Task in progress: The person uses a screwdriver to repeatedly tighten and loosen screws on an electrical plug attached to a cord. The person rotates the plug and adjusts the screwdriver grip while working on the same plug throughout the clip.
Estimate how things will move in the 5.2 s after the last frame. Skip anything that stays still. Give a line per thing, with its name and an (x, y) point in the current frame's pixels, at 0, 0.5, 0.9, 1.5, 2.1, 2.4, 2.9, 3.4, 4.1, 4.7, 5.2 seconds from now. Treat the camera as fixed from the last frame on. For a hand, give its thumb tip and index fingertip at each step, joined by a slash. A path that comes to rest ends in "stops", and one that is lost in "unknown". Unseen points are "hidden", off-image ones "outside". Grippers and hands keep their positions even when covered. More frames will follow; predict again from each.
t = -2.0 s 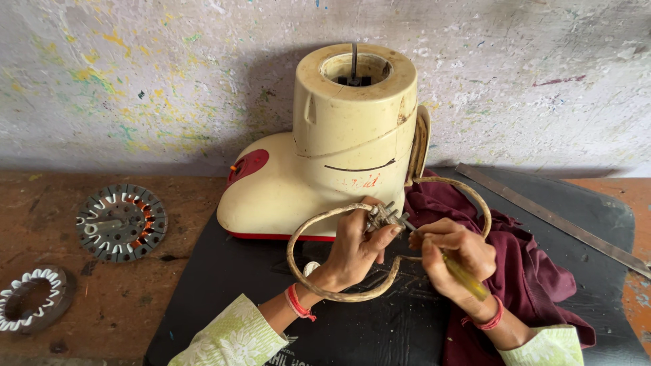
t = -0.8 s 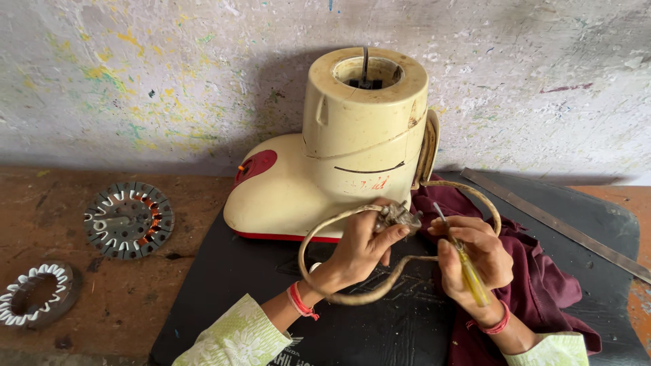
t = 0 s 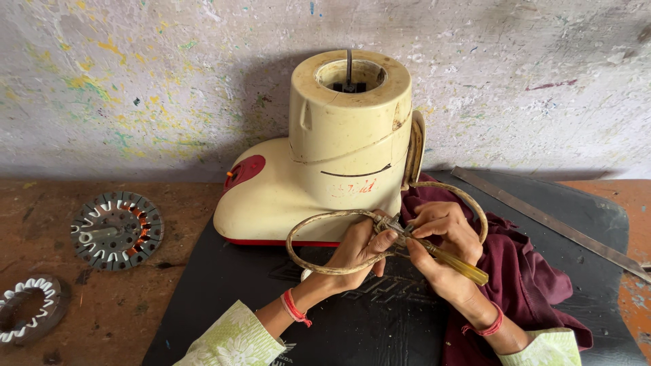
yellow-handled screwdriver: (441, 254) (446, 256) (448, 252) (450, 253) (439, 259) (447, 258) (443, 255) (455, 257) (438, 263) (433, 265) (433, 267)
left hand: (389, 233)/(396, 238) (392, 240)/(400, 234) (396, 235)/(403, 224) (397, 235)/(399, 221) (397, 240)/(394, 231) (396, 234)/(397, 226) (399, 237)/(400, 220) (402, 240)/(400, 219) (394, 234)/(396, 233) (394, 234)/(395, 236) (394, 234)/(394, 239)
right hand: (409, 237)/(419, 232) (413, 237)/(427, 245) (415, 236)/(424, 240) (416, 237)/(426, 241) (407, 239)/(422, 245) (414, 241)/(425, 246) (410, 237)/(422, 244) (418, 236)/(431, 245) (408, 231)/(425, 238) (405, 235)/(421, 242) (404, 237)/(422, 244)

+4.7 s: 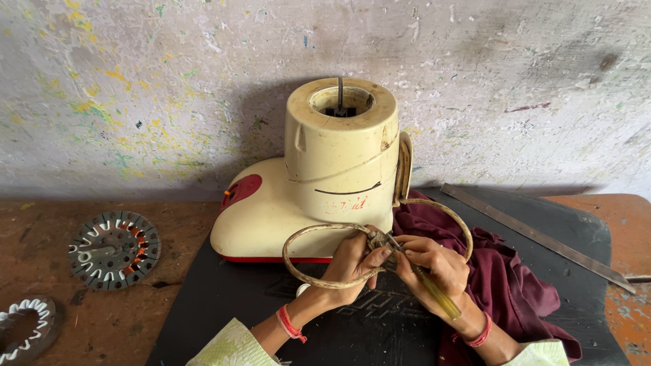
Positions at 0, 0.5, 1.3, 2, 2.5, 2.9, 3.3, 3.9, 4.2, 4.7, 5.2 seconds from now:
yellow-handled screwdriver: (423, 278) (423, 280) (425, 282) (437, 273) (423, 279) (428, 277) (428, 275) (431, 258) (438, 273) (423, 280) (433, 271)
left hand: (385, 249)/(387, 250) (385, 249)/(386, 253) (385, 252)/(387, 251) (391, 252)/(390, 239) (386, 248)/(393, 242) (385, 249)/(393, 247) (384, 251)/(391, 254) (388, 249)/(384, 214) (384, 249)/(378, 214) (383, 251)/(378, 216) (382, 252)/(377, 220)
right hand: (396, 249)/(411, 256) (395, 252)/(411, 257) (396, 254)/(411, 261) (405, 252)/(414, 260) (394, 253)/(410, 259) (399, 255)/(410, 259) (399, 246)/(412, 251) (410, 239)/(418, 236) (409, 246)/(419, 250) (395, 251)/(405, 257) (405, 242)/(413, 250)

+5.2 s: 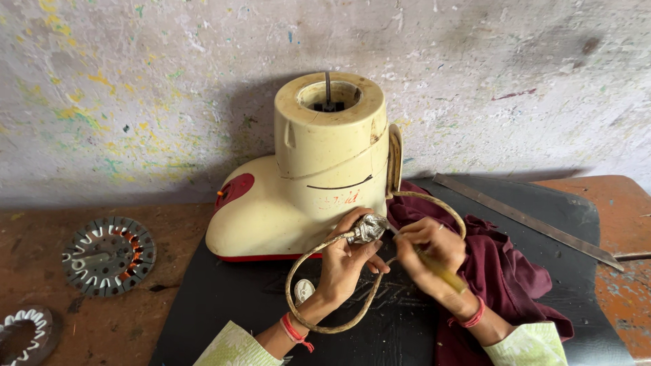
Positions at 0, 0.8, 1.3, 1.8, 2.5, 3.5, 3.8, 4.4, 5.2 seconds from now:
yellow-handled screwdriver: (427, 260) (417, 279) (439, 281) (421, 274) (431, 272) (413, 281) (416, 274) (402, 277) (409, 279)
dirty white electrical plug with cord: (369, 228) (368, 228) (369, 230) (366, 230) (372, 236) (372, 244) (371, 243) stops
left hand: (377, 245)/(371, 213) (378, 245)/(371, 211) (373, 244)/(374, 213) (375, 244)/(374, 214) (387, 253)/(385, 219) (360, 224)/(387, 237) (357, 222)/(388, 234) stops
right hand: (399, 233)/(407, 241) (390, 256)/(404, 261) (409, 244)/(422, 249) (394, 251)/(406, 256) (407, 252)/(416, 252) (385, 263)/(397, 266) (389, 261)/(402, 261) (370, 264)/(383, 263) (381, 262)/(394, 266)

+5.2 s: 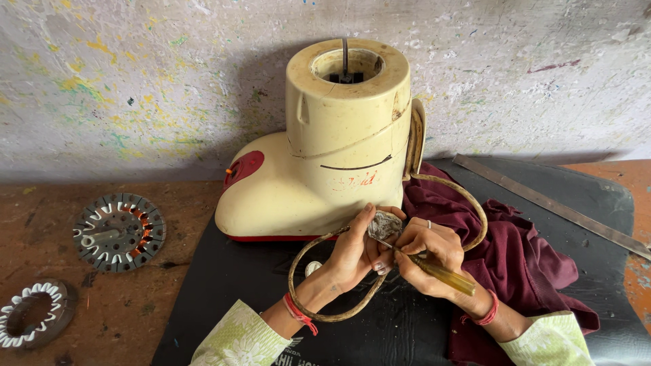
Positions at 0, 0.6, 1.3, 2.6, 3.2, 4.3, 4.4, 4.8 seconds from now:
yellow-handled screwdriver: (428, 267) (418, 265) (433, 263) (476, 260) (460, 243) (449, 252) (447, 253) (441, 254)
left hand: (369, 204)/(402, 219) (369, 206)/(402, 221) (369, 206)/(404, 222) (374, 211)/(403, 210) (402, 234)/(398, 199) (397, 235)/(397, 202) (398, 234)/(396, 202) (398, 236)/(391, 198)
right hand: (398, 249)/(413, 253) (389, 246)/(402, 249) (400, 245)/(412, 250) (444, 231)/(453, 239) (428, 220)/(436, 222) (420, 229)/(429, 232) (419, 229)/(428, 232) (409, 229)/(420, 237)

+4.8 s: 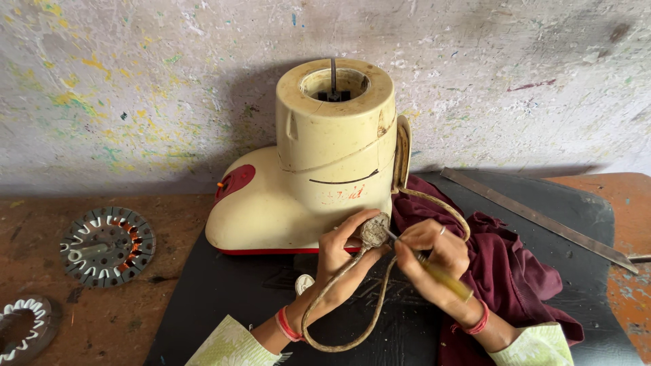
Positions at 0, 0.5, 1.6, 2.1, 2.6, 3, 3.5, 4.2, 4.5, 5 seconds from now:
yellow-handled screwdriver: (428, 265) (425, 270) (432, 259) (415, 254) (439, 233) (436, 244) (419, 260) (423, 251) (429, 252) (422, 266)
right hand: (397, 241)/(408, 248) (398, 244)/(411, 251) (402, 235)/(411, 240) (398, 230)/(405, 224) (401, 224)/(405, 217) (396, 228)/(393, 223) (384, 245)/(385, 233) (383, 241)/(387, 230) (391, 230)/(394, 226) (387, 241)/(389, 233)

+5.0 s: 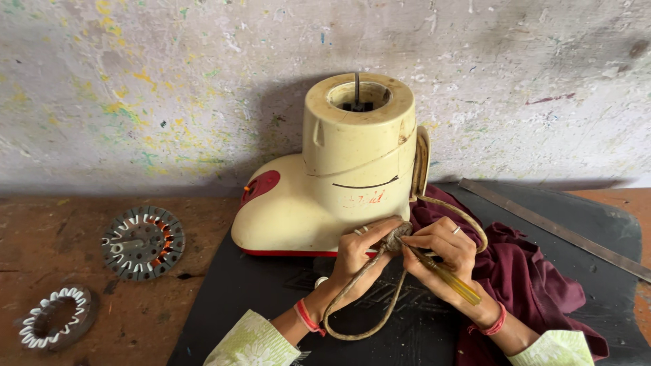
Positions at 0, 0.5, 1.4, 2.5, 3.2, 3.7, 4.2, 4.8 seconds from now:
yellow-handled screwdriver: (439, 270) (449, 265) (453, 268) (448, 251) (451, 249) (424, 282) (401, 306) (431, 253)
right hand: (406, 245)/(408, 237) (417, 239)/(421, 237) (420, 236)/(426, 232) (407, 243)/(410, 240) (410, 243)/(412, 241) (404, 263)/(408, 258) (379, 284)/(390, 288) (400, 251)/(409, 234)

